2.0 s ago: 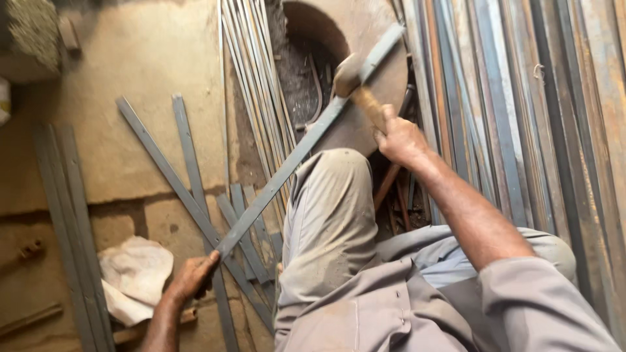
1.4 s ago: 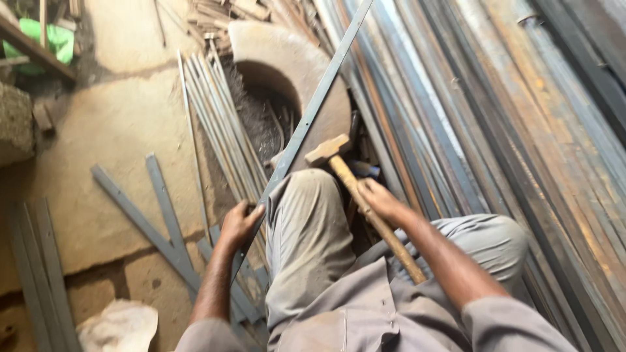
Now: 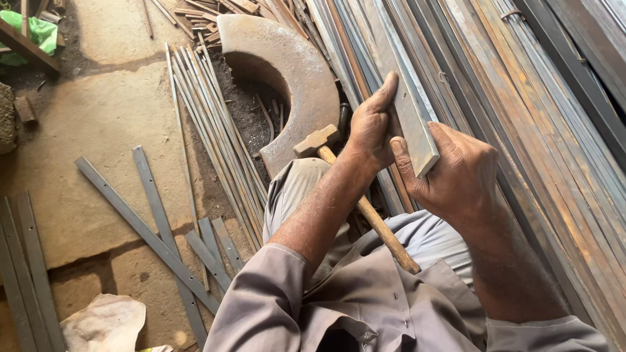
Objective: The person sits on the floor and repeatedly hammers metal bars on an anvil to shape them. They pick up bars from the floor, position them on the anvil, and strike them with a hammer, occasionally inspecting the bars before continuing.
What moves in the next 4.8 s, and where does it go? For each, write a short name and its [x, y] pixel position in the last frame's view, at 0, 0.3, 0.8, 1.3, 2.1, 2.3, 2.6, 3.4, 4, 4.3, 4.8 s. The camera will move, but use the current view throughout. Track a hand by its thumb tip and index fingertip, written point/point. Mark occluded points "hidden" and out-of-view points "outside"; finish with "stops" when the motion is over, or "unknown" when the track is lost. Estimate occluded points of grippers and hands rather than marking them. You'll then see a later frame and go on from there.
wooden-handled sledge hammer: [360, 200] [360, 200] [360, 200] [357, 172] [367, 157] stops
long flat steel bar with holes: [399, 78] [403, 71] [357, 111] [285, 135] [296, 124] [294, 134] [263, 329] outside hidden hidden hidden
long flat steel bar with holes: [152, 240] [152, 240] [152, 240] [152, 240] [152, 240] [152, 240] [152, 240] [152, 240] [149, 291] [155, 288] [157, 277]
left hand: [384, 77]/[410, 83] [381, 62]/[403, 79] [350, 80]/[369, 103] [262, 227]/[248, 213] [267, 273]/[254, 268] [271, 316]/[260, 309] [284, 348]/outside outside [237, 294]/[216, 306] [223, 287]/[211, 303] [222, 286]/[215, 298]
right hand: [394, 143]/[417, 138] [397, 139]/[404, 134] [367, 197]/[376, 185] [376, 206]/[375, 182] [305, 185]/[302, 186] [277, 199]/[273, 199] [239, 220]/[235, 219] [285, 225]/[283, 220] [313, 237]/[310, 231] [311, 241]/[308, 235] [307, 241]/[304, 234]

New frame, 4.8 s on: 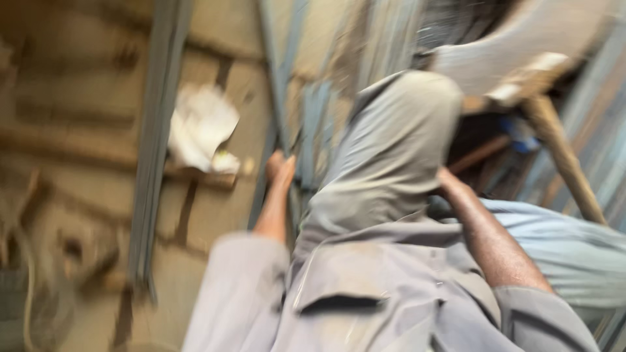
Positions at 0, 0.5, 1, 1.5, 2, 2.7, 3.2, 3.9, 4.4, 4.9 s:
wooden-handled sledge hammer: [556, 142] [539, 140] [550, 150] [595, 182] outside outside outside outside stops
long flat steel bar with holes: [278, 108] [258, 117] [403, 87] [471, 71] [540, 31] [483, 66] [533, 36] outside outside outside
left hand: [297, 151]/[285, 156] [238, 164]/[240, 179] [320, 133]/[303, 146] [336, 137]/[323, 113] [376, 110]/[361, 106] [361, 137]/[351, 126] [375, 121]/[359, 120] [602, 161]/[598, 184] outside outside
right hand: [396, 171]/[396, 163] [526, 169]/[552, 152] [527, 151]/[538, 138] [567, 172]/[593, 160] [523, 186]/[531, 182] [552, 163]/[567, 154] [581, 209]/[606, 195] [561, 221]/[593, 217] outside outside

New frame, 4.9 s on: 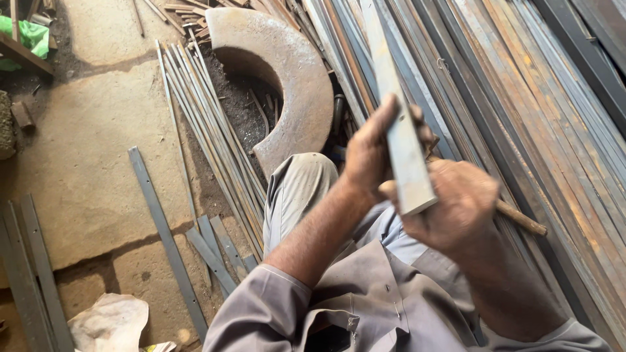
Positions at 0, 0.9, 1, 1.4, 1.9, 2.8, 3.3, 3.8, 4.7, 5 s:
wooden-handled sledge hammer: [507, 209] [448, 169] [448, 165] [458, 147] [384, 204] [351, 123] [327, 121] [353, 186] stops
long flat steel bar with holes: [395, 108] [274, 147] [277, 142] [287, 134] [279, 148] [275, 148] [276, 142] [283, 114] [380, 68] [388, 57]
left hand: [387, 98]/[420, 115] [232, 235]/[231, 251] [237, 229]/[233, 244] [239, 219]/[236, 230] [229, 227]/[223, 243] [226, 229]/[218, 248] [227, 231]/[217, 250] [237, 223]/[228, 237] [372, 65]/[391, 80] [374, 53]/[399, 61]
right hand: [384, 187]/[402, 174] [444, 181]/[449, 171] [443, 178]/[446, 168] [435, 160]/[435, 147] [357, 182]/[354, 177] [335, 105]/[338, 107] [310, 120]/[316, 96] [332, 160]/[332, 167] [380, 129]/[405, 122] [387, 113]/[410, 104]

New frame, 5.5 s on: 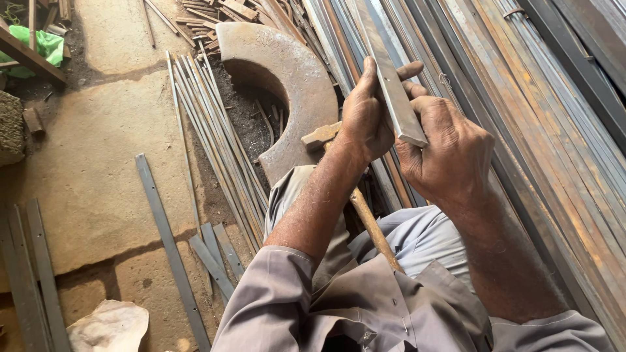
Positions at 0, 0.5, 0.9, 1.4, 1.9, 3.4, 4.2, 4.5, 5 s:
wooden-handled sledge hammer: [358, 199] [358, 199] [358, 199] [352, 192] [399, 43] [368, 199] stops
long flat steel bar with holes: [386, 73] [388, 79] [289, 109] [291, 117] [296, 110] [286, 100] [368, 76] [384, 44] [368, 60]
left hand: [363, 64]/[416, 66] [363, 61]/[419, 62] [275, 168]/[268, 163] [269, 189]/[265, 191] [274, 193]/[267, 196] [266, 196]/[252, 202] [356, 84]/[371, 94] [373, 49]/[396, 64] [356, 55]/[377, 68]
right hand: [398, 124]/[413, 102] [400, 122]/[417, 104] [363, 193]/[366, 182] [338, 183]/[342, 186] [416, 70]/[423, 54] [347, 191]/[351, 188] [398, 126]/[372, 134] [427, 83]/[389, 91] [398, 108]/[375, 123]

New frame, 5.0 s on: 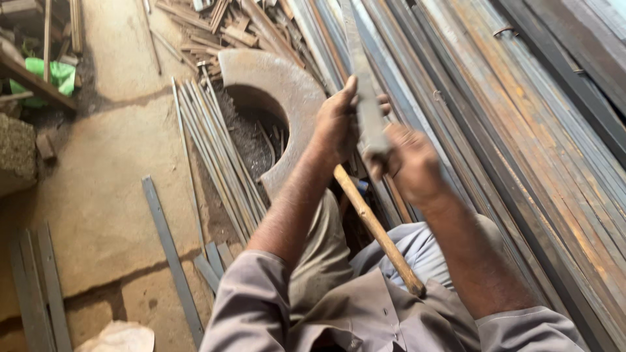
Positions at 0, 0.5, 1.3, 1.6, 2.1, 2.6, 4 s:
wooden-handled sledge hammer: [366, 215] [368, 217] [342, 211] [342, 211] [342, 211] [342, 211] [362, 213]
long flat steel bar with holes: [362, 83] [284, 148] [283, 147] [218, 259] outside outside hidden
long flat steel bar with holes: [176, 274] [176, 274] [176, 274] [176, 274] [176, 274] [169, 319] [229, 346]
left hand: [349, 80]/[370, 91] [262, 278]/[256, 268] [282, 336]/[266, 331] outside outside outside outside
right hand: [391, 128]/[370, 143] [370, 231]/[374, 204] [277, 211]/[271, 214] [268, 235]/[263, 235] [288, 254]/[282, 248] [358, 217]/[350, 203] [344, 197]/[343, 201]

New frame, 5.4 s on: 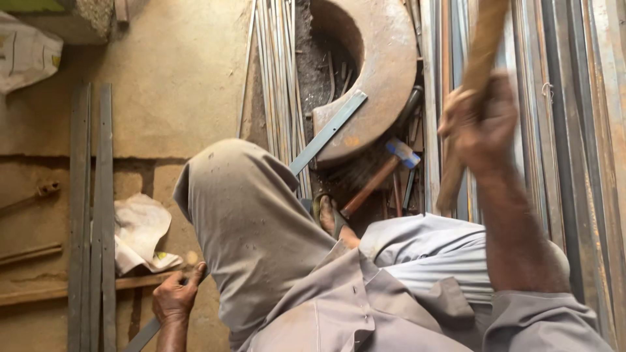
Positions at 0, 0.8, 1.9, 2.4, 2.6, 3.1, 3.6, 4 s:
wooden-handled sledge hammer: [476, 83] [580, 11] [420, 98] [488, 30] [417, 96] [505, 60] [422, 98] [465, 87]
long flat steel bar with holes: [295, 166] [293, 160] [308, 152] [308, 153] [311, 149] [309, 153] [313, 147] [303, 146]
left hand: [202, 266]/[186, 281] [208, 248]/[195, 255] [219, 241]/[200, 259] [216, 243]/[195, 262] [214, 241]/[194, 259] [223, 247]/[201, 249] [219, 245]/[197, 248] [213, 233]/[204, 251]
right hand: [460, 89]/[464, 84] [539, 14]/outside [403, 109]/[424, 84] [459, 39]/[489, 23] [400, 111]/[417, 80] [481, 37]/[495, 25] [402, 112]/[419, 84] [434, 93]/[447, 79]

